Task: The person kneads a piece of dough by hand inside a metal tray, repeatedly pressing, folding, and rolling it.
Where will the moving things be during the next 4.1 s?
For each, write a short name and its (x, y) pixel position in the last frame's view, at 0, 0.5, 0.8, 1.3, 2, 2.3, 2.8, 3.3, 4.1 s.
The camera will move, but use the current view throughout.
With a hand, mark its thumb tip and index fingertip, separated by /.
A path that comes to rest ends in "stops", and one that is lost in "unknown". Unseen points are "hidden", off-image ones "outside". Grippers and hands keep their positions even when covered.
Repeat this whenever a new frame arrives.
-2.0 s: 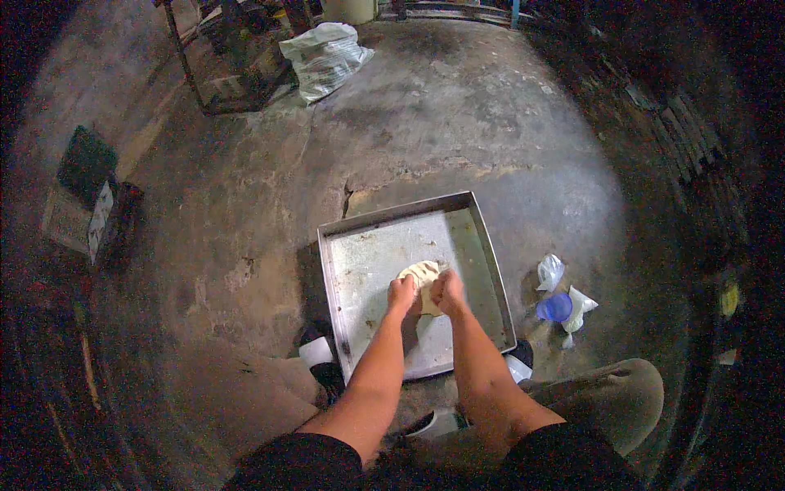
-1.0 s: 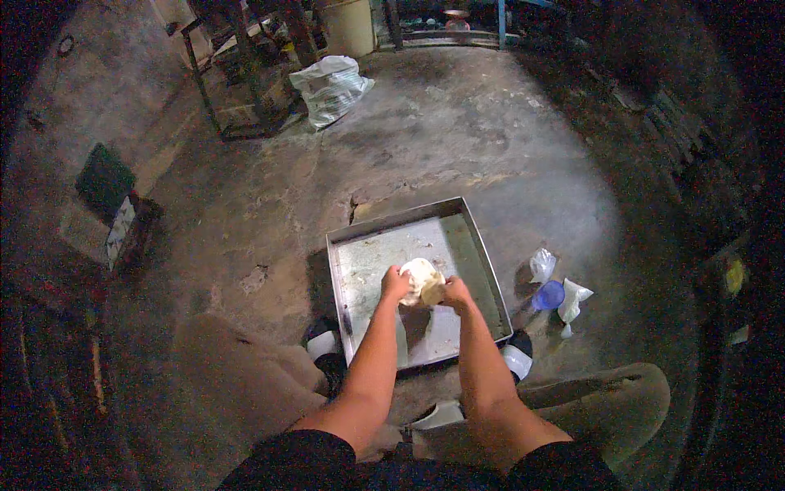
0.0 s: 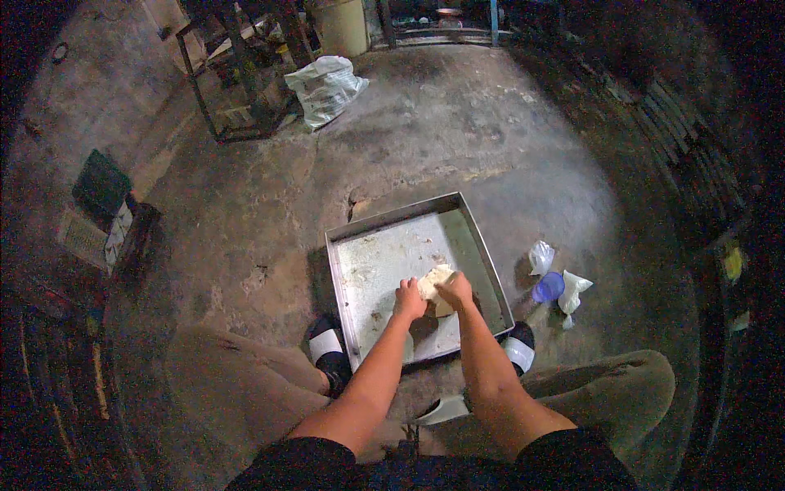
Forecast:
piece of pale dough: (434, 286) (438, 278) (424, 272) (424, 277) (416, 274) (413, 269) (427, 270) (417, 266) (408, 254)
left hand: (423, 302)/(412, 283) (426, 280)/(423, 277) (410, 256)/(415, 253) (405, 253)/(422, 255) (384, 238)/(391, 255) (368, 239)/(384, 249) (432, 282)/(433, 272) (413, 246)/(416, 243) (419, 252)/(424, 256)
right hand: (437, 287)/(459, 278) (440, 277)/(452, 275) (439, 260)/(432, 273) (431, 272)/(428, 271) (412, 280)/(413, 286) (422, 274)/(423, 275) (436, 268)/(432, 262) (422, 274)/(426, 275) (419, 270)/(422, 265)

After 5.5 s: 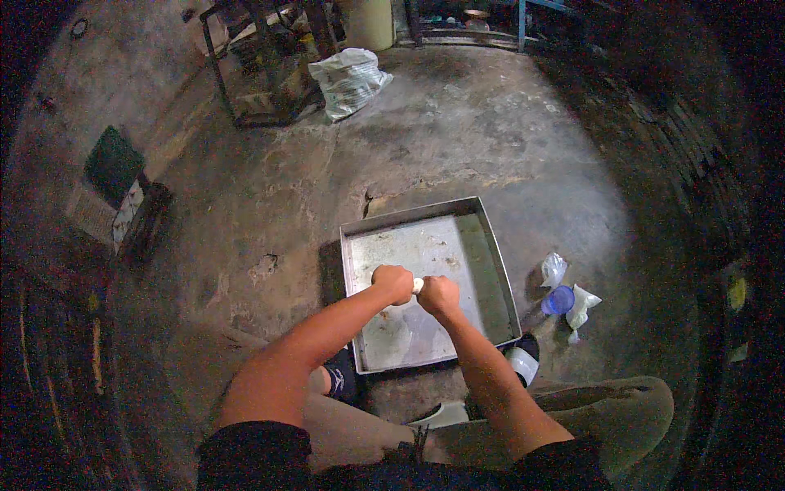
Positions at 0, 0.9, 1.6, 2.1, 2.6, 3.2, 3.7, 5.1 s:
piece of pale dough: (417, 286) (417, 257) (435, 238) (466, 227) (418, 228) (438, 220) (452, 219) (456, 224)
left hand: (402, 291)/(399, 289) (417, 223)/(419, 250) (412, 215)/(406, 217) (453, 219)/(438, 220) (401, 200)/(425, 219) (420, 188)/(450, 207) (457, 218)/(438, 208) (444, 212)/(438, 204)
right hand: (422, 289)/(428, 288) (443, 220)/(424, 228) (450, 222)/(428, 234) (475, 205)/(448, 216) (441, 201)/(432, 216) (453, 203)/(438, 201) (455, 209)/(450, 226) (473, 190)/(446, 201)

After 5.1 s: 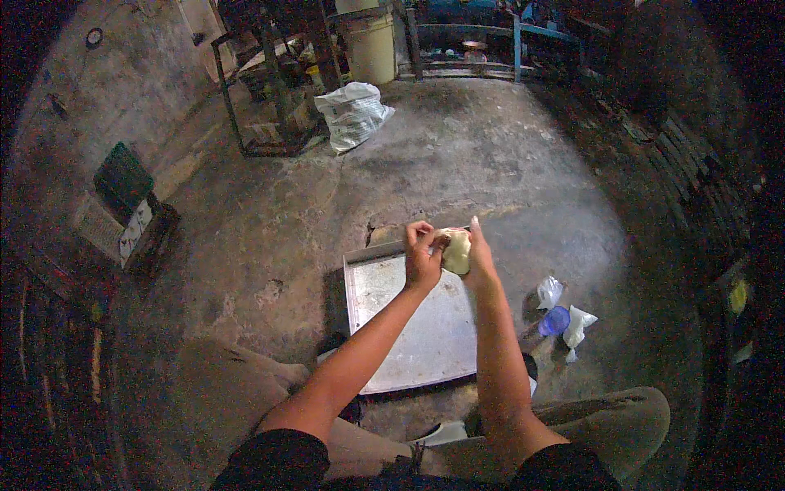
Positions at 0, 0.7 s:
left hand: (445, 241)/(440, 234) (463, 245)/(459, 245)
right hand: (472, 220)/(448, 231) (464, 235)/(463, 250)

